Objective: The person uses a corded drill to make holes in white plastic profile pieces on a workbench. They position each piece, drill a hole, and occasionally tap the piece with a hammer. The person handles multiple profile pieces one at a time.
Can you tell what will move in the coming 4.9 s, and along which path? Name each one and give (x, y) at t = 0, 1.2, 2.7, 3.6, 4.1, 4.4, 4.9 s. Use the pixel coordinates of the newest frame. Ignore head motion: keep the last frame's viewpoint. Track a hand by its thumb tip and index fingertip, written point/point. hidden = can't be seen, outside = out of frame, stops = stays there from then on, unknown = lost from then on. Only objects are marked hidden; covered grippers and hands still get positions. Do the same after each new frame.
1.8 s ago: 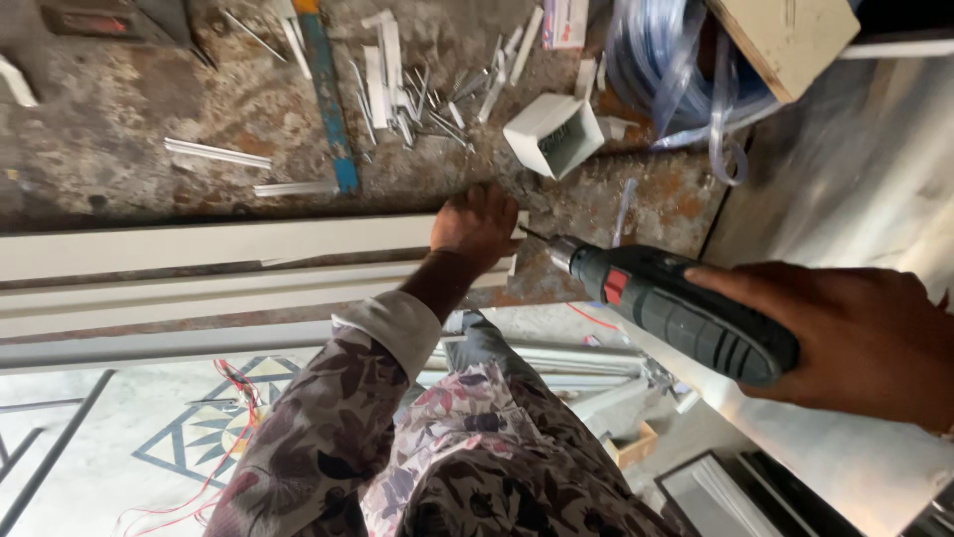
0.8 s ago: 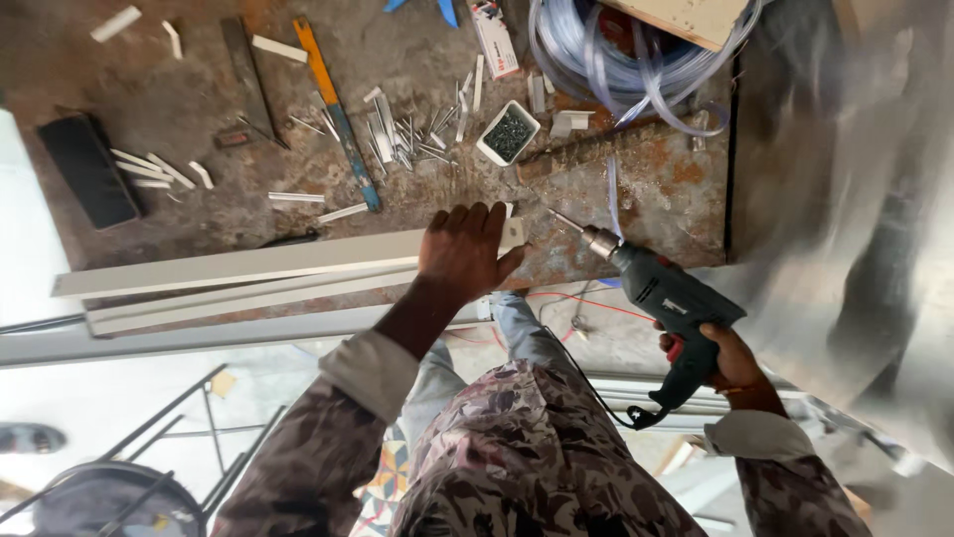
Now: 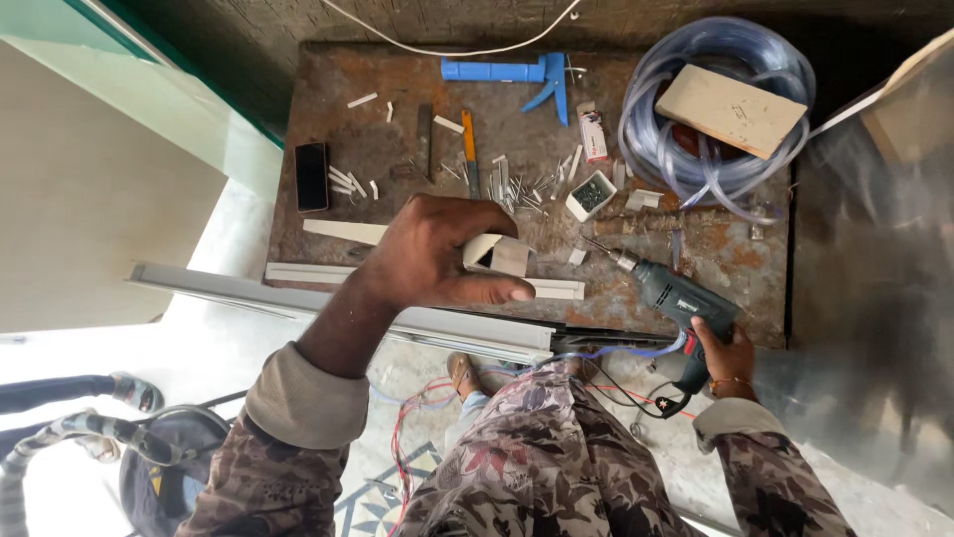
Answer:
dark green corded drill: (683, 301) (662, 308) stops
wooden-handled hammer: (693, 222) (744, 232) (784, 377) (662, 345) (686, 358) (730, 352) (734, 409)
long white plastic profile: (380, 236) (408, 231) (349, 282) (296, 307) (292, 298) (287, 301) (299, 300)
left hand: (523, 304)/(507, 241) (572, 284)/(544, 225) (508, 324)/(487, 273) (447, 395)/(472, 340) (442, 389)/(460, 340) (442, 396)/(469, 336) (450, 403)/(481, 354)
right hand: (691, 312)/(708, 312) (734, 226)/(729, 224) (719, 455)/(696, 370) (601, 426)/(588, 360) (613, 411)/(586, 358) (671, 368)/(627, 324) (621, 456)/(633, 399)

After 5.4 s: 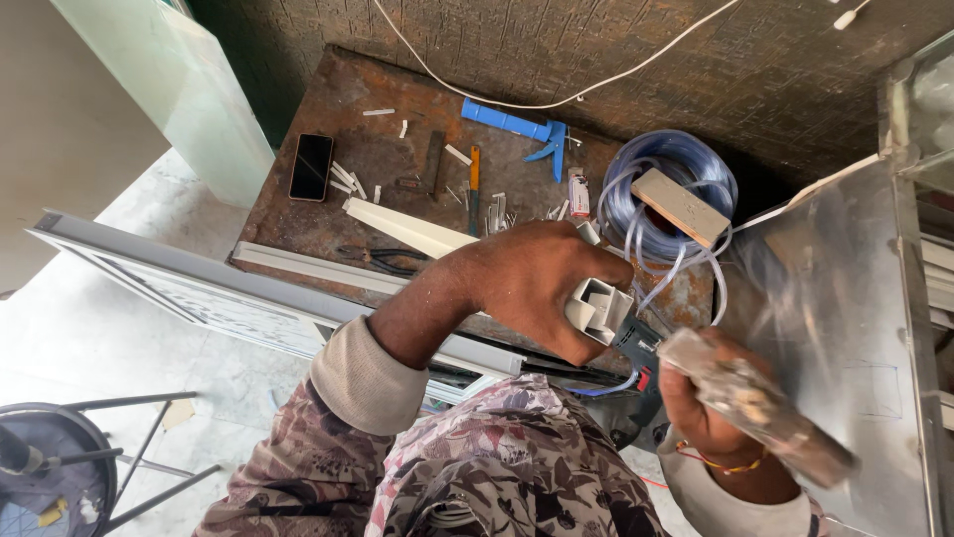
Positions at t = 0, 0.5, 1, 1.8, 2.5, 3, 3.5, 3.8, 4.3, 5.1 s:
wooden-handled hammer: (738, 400) (700, 389) (729, 396) (726, 388) (669, 474) (746, 444) (910, 348) (905, 360) (887, 356) (776, 374)
long white plastic profile: (440, 242) (437, 240) (439, 240) (454, 245) (524, 245) (545, 243) (557, 230) (543, 230) (536, 229) (514, 231)
left hand: (589, 355)/(618, 305) (581, 350)/(614, 309) (589, 351)/(624, 304) (595, 356)/(614, 304) (665, 353)/(657, 287) (665, 334)/(678, 294) (674, 295)/(704, 248) (672, 287)/(700, 240) (666, 281)/(701, 236) (622, 280)/(647, 243)
right hand: (662, 364)/(676, 345) (655, 363)/(671, 344) (664, 362)/(680, 345) (665, 361)/(688, 335) (621, 435)/(614, 423) (679, 408)/(676, 401) (728, 442)/(762, 386) (784, 449)/(772, 368) (806, 440)/(787, 357) (712, 436)/(726, 414)

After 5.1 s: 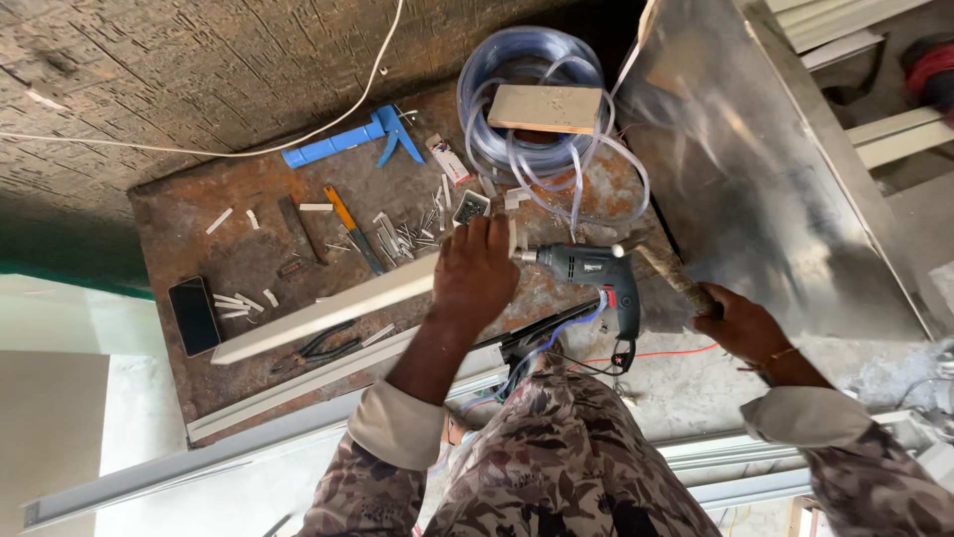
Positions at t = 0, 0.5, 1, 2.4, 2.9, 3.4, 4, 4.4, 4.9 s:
dark green corded drill: (596, 268) (596, 268) (596, 268) (596, 268) (596, 268) (596, 268) (626, 302) (632, 331) (641, 339)
wooden-handled hammer: (678, 280) (658, 229) (641, 229) stops
long white plastic profile: (365, 297) (355, 331) (343, 346) (334, 347) stops
left hand: (502, 261)/(497, 216) (491, 278)/(487, 250) (480, 293)/(475, 267) (495, 287)/(486, 265) (502, 285)/(481, 259) (538, 319)/(542, 316) (492, 306)/(496, 303) (473, 308)/(477, 311) (480, 299)/(487, 302)
right hand: (690, 322)/(696, 288) (656, 260)/(670, 234) (643, 253)/(653, 227) (490, 220)/(492, 216) (538, 279)/(534, 276) (595, 288)/(614, 286) (662, 309)/(647, 326) (666, 347)/(657, 356) (668, 375)/(660, 353)

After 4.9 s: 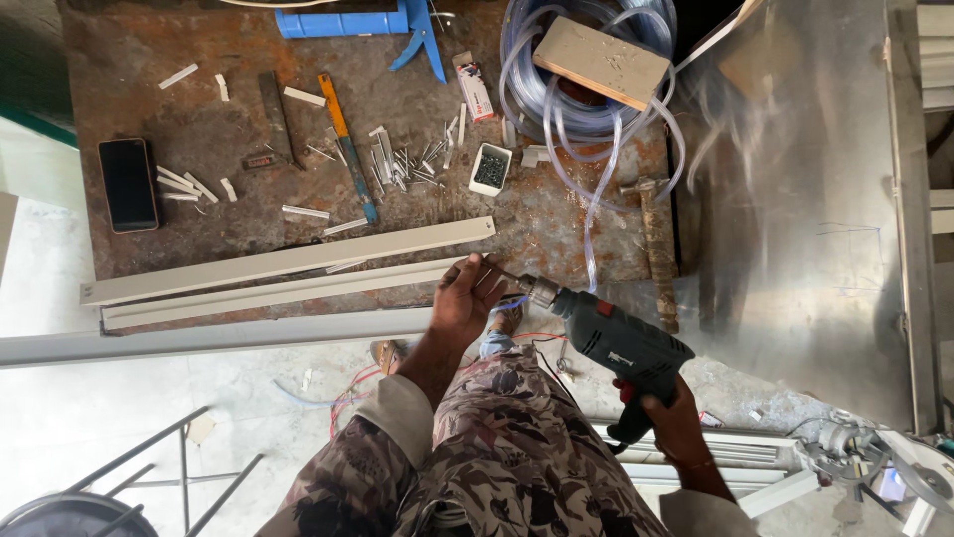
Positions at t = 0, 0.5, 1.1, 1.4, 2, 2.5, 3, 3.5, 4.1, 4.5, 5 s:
dark green corded drill: (626, 346) (642, 343) (673, 345) (672, 342) (634, 294) (528, 210) (505, 204) (481, 214) (425, 216) stops
long white plastic profile: (291, 260) (291, 260) (296, 254) (299, 256) (289, 258) (274, 262) (279, 262) (280, 261) (267, 262) (271, 263) (277, 265)
left hand: (472, 259)/(478, 265) (491, 257)/(491, 248) (421, 227)/(425, 210) (437, 229)/(437, 216) (459, 245)/(453, 206) (464, 243)/(460, 207) (464, 245)/(462, 211) (464, 246)/(461, 210) (455, 224)/(457, 211) stops
right hand: (642, 389)/(637, 363) (667, 381)/(648, 360) (691, 389)/(673, 366) (690, 389)/(674, 367) (660, 344)/(661, 328) (574, 269)/(591, 214) (568, 261)/(588, 209) (546, 282)/(553, 215) (532, 282)/(505, 206) (540, 283)/(511, 204) (546, 278)/(505, 209)

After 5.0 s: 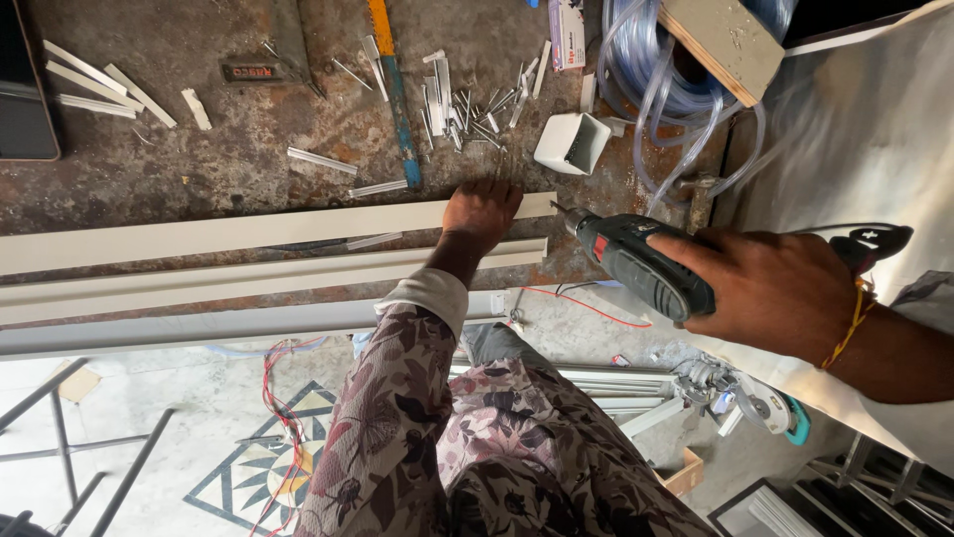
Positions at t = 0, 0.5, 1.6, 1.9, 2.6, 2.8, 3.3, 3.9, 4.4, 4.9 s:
dark green corded drill: (644, 265) (650, 252) (667, 295) (656, 262) (666, 284) (734, 387) stops
long white plastic profile: (268, 230) (268, 231) (353, 243) (333, 360) (556, 461) (601, 493) outside outside (799, 382) (527, 315)
left hand: (512, 204)/(515, 184) (512, 203)/(515, 182) (558, 244)/(543, 196) (651, 384)/(592, 291) outside/(761, 532) outside/(759, 522) outside outside (555, 440)/(523, 382) (447, 360)/(456, 333)
right hand: (696, 326)/(653, 232) (710, 303)/(652, 221) (684, 301)/(644, 292) (667, 269)/(629, 258) (657, 275)/(711, 271) (726, 327)/(738, 271) outside outside outside (725, 265)/(754, 253)

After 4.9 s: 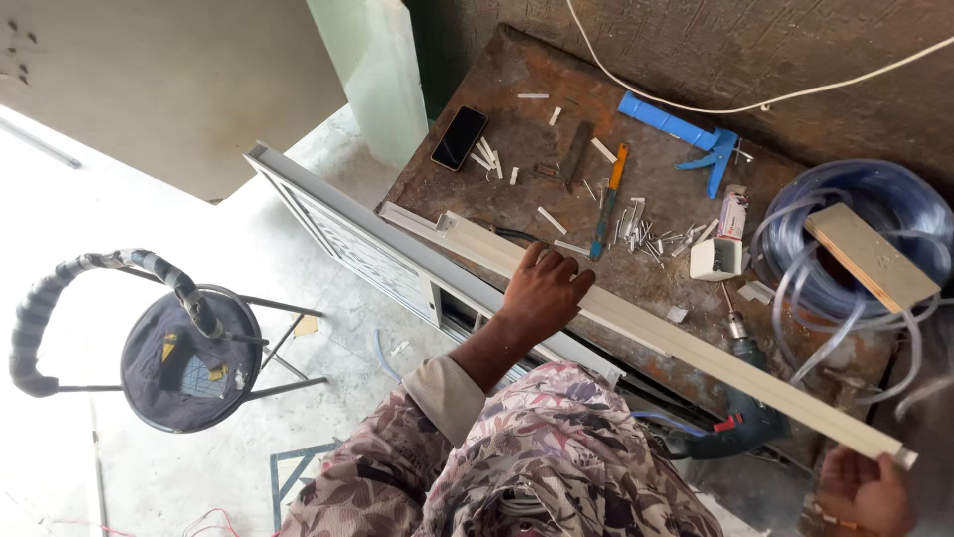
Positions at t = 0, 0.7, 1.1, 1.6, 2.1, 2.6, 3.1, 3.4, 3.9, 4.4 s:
long white plastic profile: (634, 324) (581, 267) (578, 162) (544, 125) (561, 139) stops
long white plastic profile: (425, 230) (425, 230) (425, 230) (425, 230) (425, 230) (552, 262) (542, 261) (536, 235) (549, 239) (549, 239)
small metal corner bracket: (751, 291) (751, 291) (751, 291) (751, 291) (751, 291) (751, 291) (752, 293) (707, 319) (684, 321) (682, 321)
left hand: (572, 297)/(588, 276) (580, 283)/(610, 265) (501, 392)/(502, 348) (442, 428)/(437, 390) (556, 325)/(571, 301) (586, 307)/(599, 292) (573, 287)/(592, 278) (572, 276)/(608, 273) (578, 278)/(616, 269) (582, 293)/(610, 273)
right hand: (851, 433)/(891, 438) (653, 431)/(671, 410) (641, 277)/(662, 259) (617, 236)/(637, 214) (597, 405)/(612, 385) (745, 335)/(748, 328) (738, 295)/(755, 295) (702, 331)/(713, 317) (672, 331)/(683, 314) (673, 330)/(681, 313)

